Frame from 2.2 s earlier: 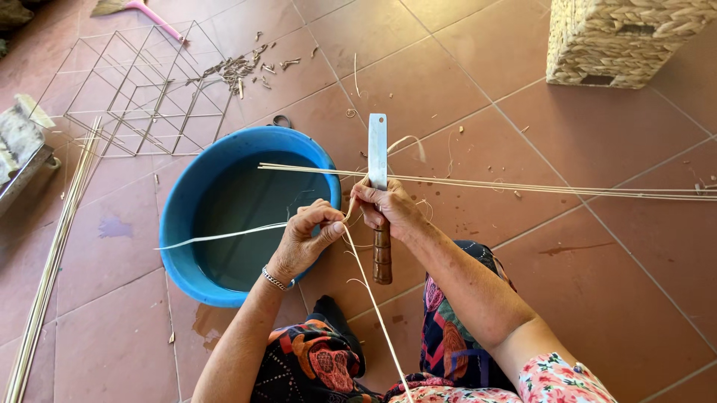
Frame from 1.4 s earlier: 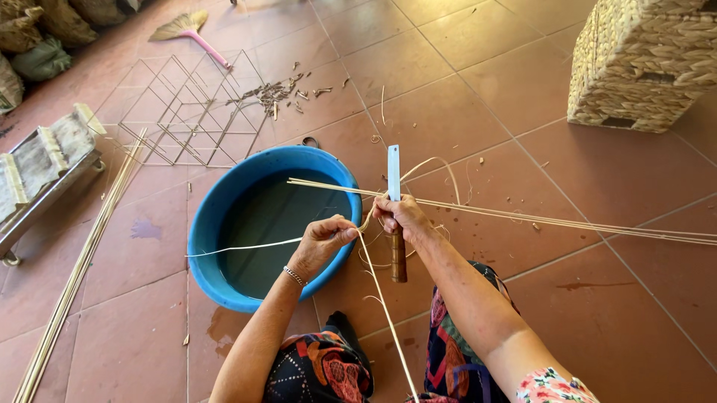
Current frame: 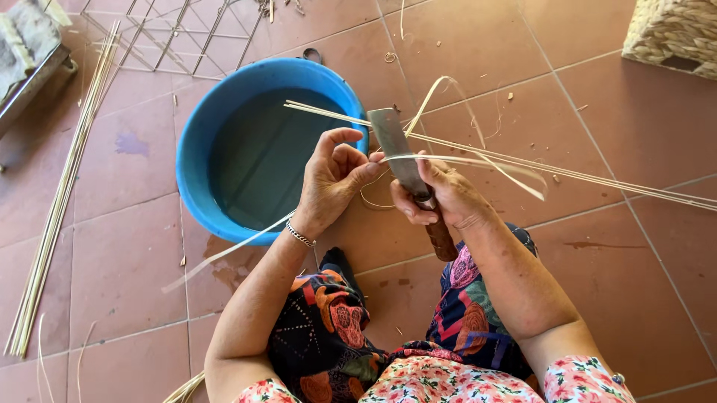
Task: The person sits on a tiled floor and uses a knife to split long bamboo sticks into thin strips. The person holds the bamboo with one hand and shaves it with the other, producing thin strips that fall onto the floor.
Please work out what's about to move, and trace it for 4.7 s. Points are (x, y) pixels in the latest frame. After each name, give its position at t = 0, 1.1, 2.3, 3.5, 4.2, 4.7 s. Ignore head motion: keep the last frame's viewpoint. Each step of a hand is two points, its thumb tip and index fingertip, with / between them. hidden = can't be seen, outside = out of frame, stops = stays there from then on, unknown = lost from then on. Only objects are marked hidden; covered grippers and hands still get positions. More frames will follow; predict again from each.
knife with wooden handle: (410, 181) (403, 188) (500, 290) (429, 169) (438, 156) (452, 151)
thin split bamboo strip: (387, 159) (380, 170) (446, 274) (413, 226) (414, 214) (398, 219)
left hand: (374, 167)/(362, 142) (366, 175)/(363, 174) (382, 339)/(376, 314) (418, 263)/(406, 228) (415, 248)/(408, 238) (389, 213)/(389, 207)
right hand: (429, 151)/(377, 158) (423, 160)/(371, 164) (465, 338)/(454, 358) (406, 160)/(407, 175) (418, 141)/(416, 153) (436, 130)/(430, 143)

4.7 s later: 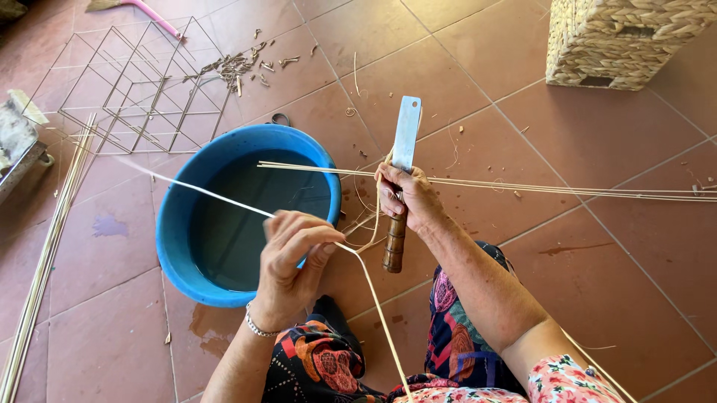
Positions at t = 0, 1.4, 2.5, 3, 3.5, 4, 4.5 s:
knife with wooden handle: (401, 181) (395, 195) (415, 162) (404, 171) (390, 181) (385, 177) (456, 146)
thin split bamboo strip: (358, 249) (358, 222) (369, 170) (356, 191) (343, 176) (199, 186) (109, 162)
left hand: (343, 244)/(342, 238) (354, 230)/(351, 229) outside (344, 202)/(341, 193) (334, 189)/(333, 192) (184, 174)/(195, 178) (85, 200)/(99, 205)
right hand: (384, 165)/(381, 177) (377, 185)/(377, 194) (396, 153)/(386, 163) (381, 166)/(379, 176) (358, 192)/(358, 179) (397, 191)/(390, 186) (464, 162)/(457, 158)

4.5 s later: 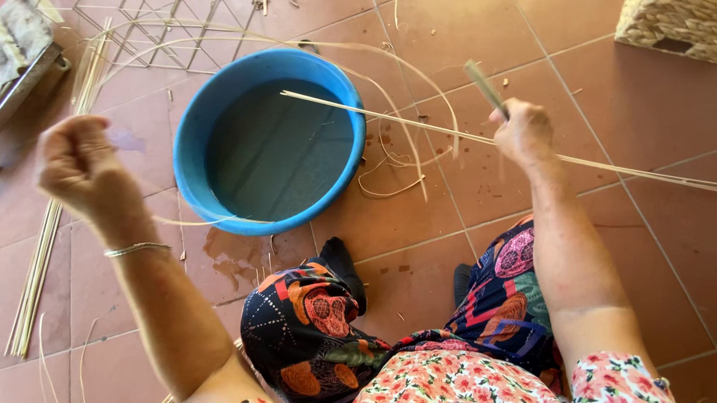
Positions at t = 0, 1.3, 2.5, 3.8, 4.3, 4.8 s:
knife with wooden handle: (499, 103) (428, 173) (376, 186) (386, 170) (374, 180) (426, 137)
thin split bamboo strip: (112, 76) (346, 164) (349, 171) (352, 166) (344, 168) (351, 170)
left hand: (86, 118)/(103, 126) (329, 183)/(331, 170) (290, 246)/(292, 203) (342, 190)/(346, 182) (330, 185)/(335, 181) (320, 193)/(327, 195)
right hand: (505, 123)/(497, 118) (424, 152)/(375, 142) (359, 169)/(339, 173) (378, 162)/(363, 139) (365, 175)/(360, 155) (420, 120)/(420, 105)

